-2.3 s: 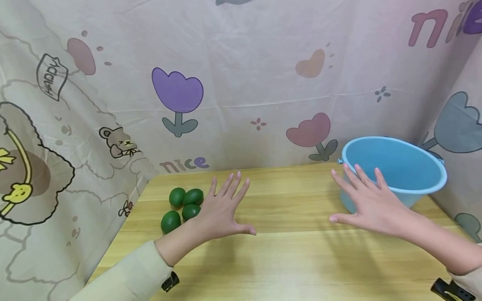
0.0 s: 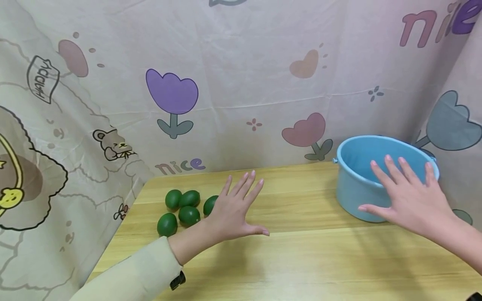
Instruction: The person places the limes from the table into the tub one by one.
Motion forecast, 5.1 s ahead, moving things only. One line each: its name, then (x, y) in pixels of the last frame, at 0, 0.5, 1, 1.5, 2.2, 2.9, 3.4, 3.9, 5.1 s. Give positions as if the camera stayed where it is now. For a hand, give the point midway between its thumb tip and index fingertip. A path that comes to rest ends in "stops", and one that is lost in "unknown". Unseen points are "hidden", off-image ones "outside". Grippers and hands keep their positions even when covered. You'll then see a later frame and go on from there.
right hand: (366, 186) (377, 187) (387, 185) (390, 184) (403, 188) (417, 192) (419, 196) (427, 197) (426, 188)

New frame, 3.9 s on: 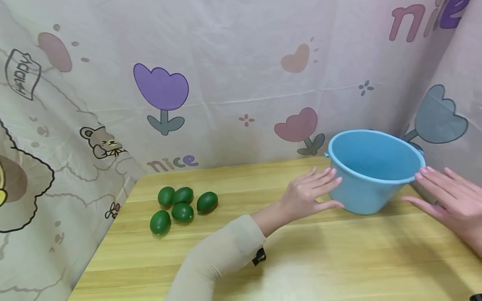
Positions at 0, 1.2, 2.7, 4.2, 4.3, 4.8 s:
light blue plastic tub: (372, 169) (372, 169) (370, 170) (358, 176) (358, 177) (353, 179)
left hand: (341, 196) (350, 188) (350, 178) (334, 183) (333, 184) (327, 187)
right hand: (414, 191) (413, 181) (419, 180) (402, 191) (401, 194) (397, 196)

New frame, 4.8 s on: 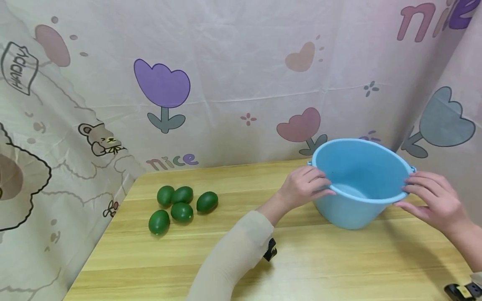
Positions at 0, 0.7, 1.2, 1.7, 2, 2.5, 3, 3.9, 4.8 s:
light blue plastic tub: (359, 181) (350, 186) (340, 187) (333, 189) (328, 190) (316, 194) (301, 197) (285, 199) (278, 207)
left hand: (331, 189) (322, 194) (312, 196) (304, 199) (300, 201) (290, 207) (273, 213) (255, 219) (244, 228)
right hand: (404, 200) (393, 203) (380, 204) (370, 206) (366, 207) (353, 211) (337, 214) (319, 217) (311, 225)

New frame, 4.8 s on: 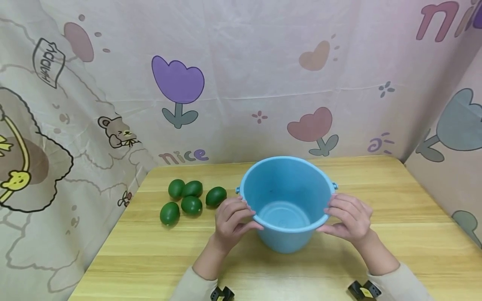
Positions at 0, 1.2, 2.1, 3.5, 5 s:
left hand: (253, 222) (247, 225) (237, 212) (222, 193) (218, 193)

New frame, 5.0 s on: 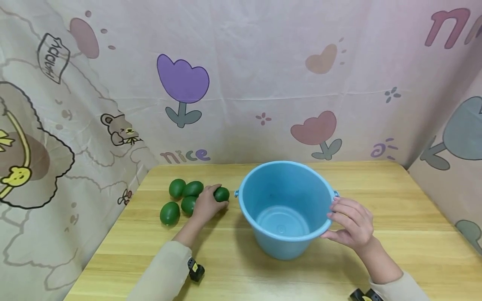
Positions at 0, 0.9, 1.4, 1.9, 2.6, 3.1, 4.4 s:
green lime: (218, 196) (219, 192) (218, 194) (217, 190) (224, 184) (242, 185) (282, 199)
left hand: (219, 194) (216, 190) (213, 192) (213, 188) (220, 181) (237, 182) (284, 200)

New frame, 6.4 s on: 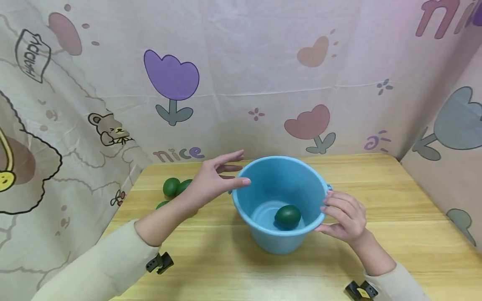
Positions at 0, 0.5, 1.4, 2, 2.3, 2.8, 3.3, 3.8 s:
left hand: (242, 166) (218, 158) (188, 156) (182, 160) (179, 165) (171, 168) (166, 174) (157, 178)

